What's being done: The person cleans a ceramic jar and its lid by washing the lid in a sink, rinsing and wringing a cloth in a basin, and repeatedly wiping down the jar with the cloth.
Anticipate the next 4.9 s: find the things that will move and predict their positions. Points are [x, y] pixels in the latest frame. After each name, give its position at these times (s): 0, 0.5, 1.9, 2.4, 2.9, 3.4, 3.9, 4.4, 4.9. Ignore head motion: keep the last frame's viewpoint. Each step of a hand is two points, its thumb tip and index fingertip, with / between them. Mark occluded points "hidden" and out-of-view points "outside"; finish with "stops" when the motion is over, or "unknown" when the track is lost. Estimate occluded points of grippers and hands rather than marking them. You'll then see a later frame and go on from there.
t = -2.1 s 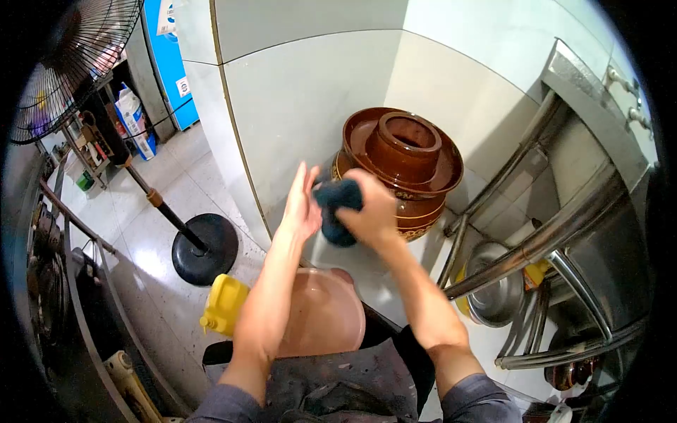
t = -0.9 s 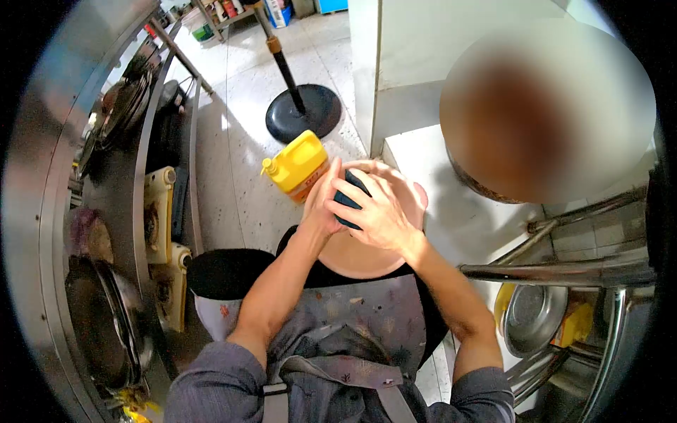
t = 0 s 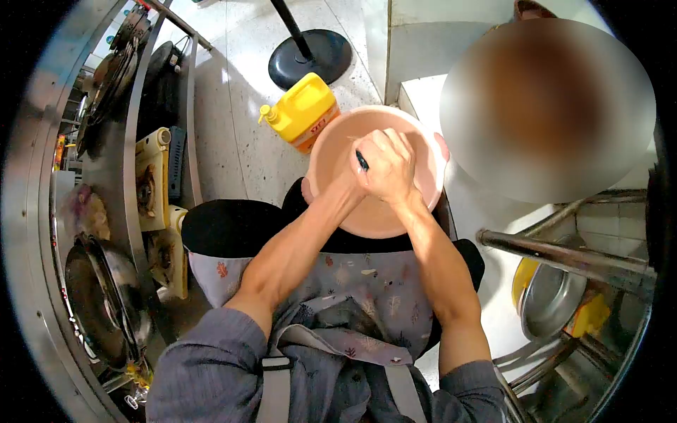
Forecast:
dark teal cloth: [362, 161] [378, 154] [457, 110] [604, 53] [570, 64] [590, 103] [617, 130] [607, 124] [560, 21]
left hand: [369, 134]/[385, 133] [380, 140]/[397, 141] [414, 78]/[425, 78] [506, 21]/[508, 23] [460, 59]/[463, 65] [499, 52]/[501, 57] [482, 45]/[486, 51] [541, 31]/[513, 2] [527, 29]/[512, 0]
right hand: [355, 152]/[363, 154] [372, 144]/[379, 150] [480, 124]/[461, 109] unknown

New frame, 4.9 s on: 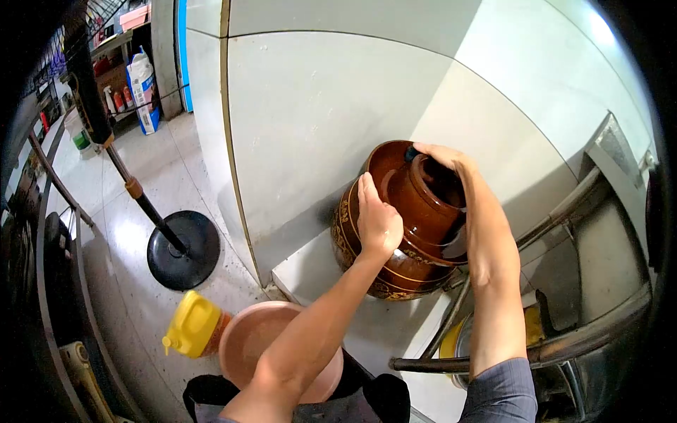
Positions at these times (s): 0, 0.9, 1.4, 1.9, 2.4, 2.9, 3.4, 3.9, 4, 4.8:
dark teal cloth: [411, 154] [400, 154] [474, 222] [439, 184] [391, 140] [401, 174] [394, 156] [469, 207] [467, 215] [379, 170]
left hand: [380, 204]/[362, 172] [380, 204]/[364, 174] [389, 196]/[364, 174] [354, 261]/[343, 245] [344, 272]/[340, 261] [358, 277]/[360, 271] [355, 264]/[355, 260] [375, 265]/[377, 261] [379, 272]/[380, 269] [372, 272]/[375, 271]
right hand: [413, 144]/[414, 158] [401, 150]/[410, 155] [472, 202]/[465, 205] [439, 239]/[438, 235] [358, 145]/[391, 142] [416, 169]/[424, 151] [407, 155]/[412, 151] [465, 190]/[467, 195] [466, 198]/[469, 206] [379, 183]/[388, 193]

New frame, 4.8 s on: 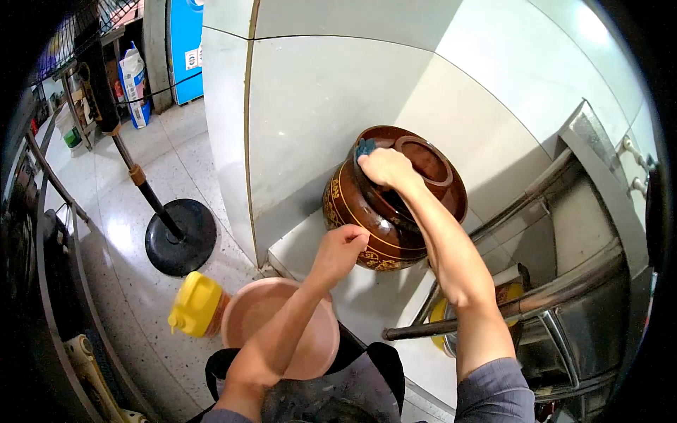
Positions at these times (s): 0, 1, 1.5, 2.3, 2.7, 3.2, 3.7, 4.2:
dark teal cloth: [366, 149] [374, 152] [429, 142] [439, 200] [434, 196] [376, 143] [396, 134] [450, 205]
left hand: [363, 237]/[366, 237] [357, 223]/[360, 224] [351, 221]/[354, 223] [367, 226]/[372, 230] [364, 231]/[365, 234] [362, 233]/[366, 238] [355, 222]/[358, 224] [376, 236]/[379, 238]
right hand: [367, 160]/[375, 169] [369, 154]/[378, 143] [426, 143]/[432, 151] [451, 218]/[458, 215] [420, 213]/[448, 209] [357, 181]/[353, 163] [401, 134]/[396, 135] [456, 189]/[456, 191]

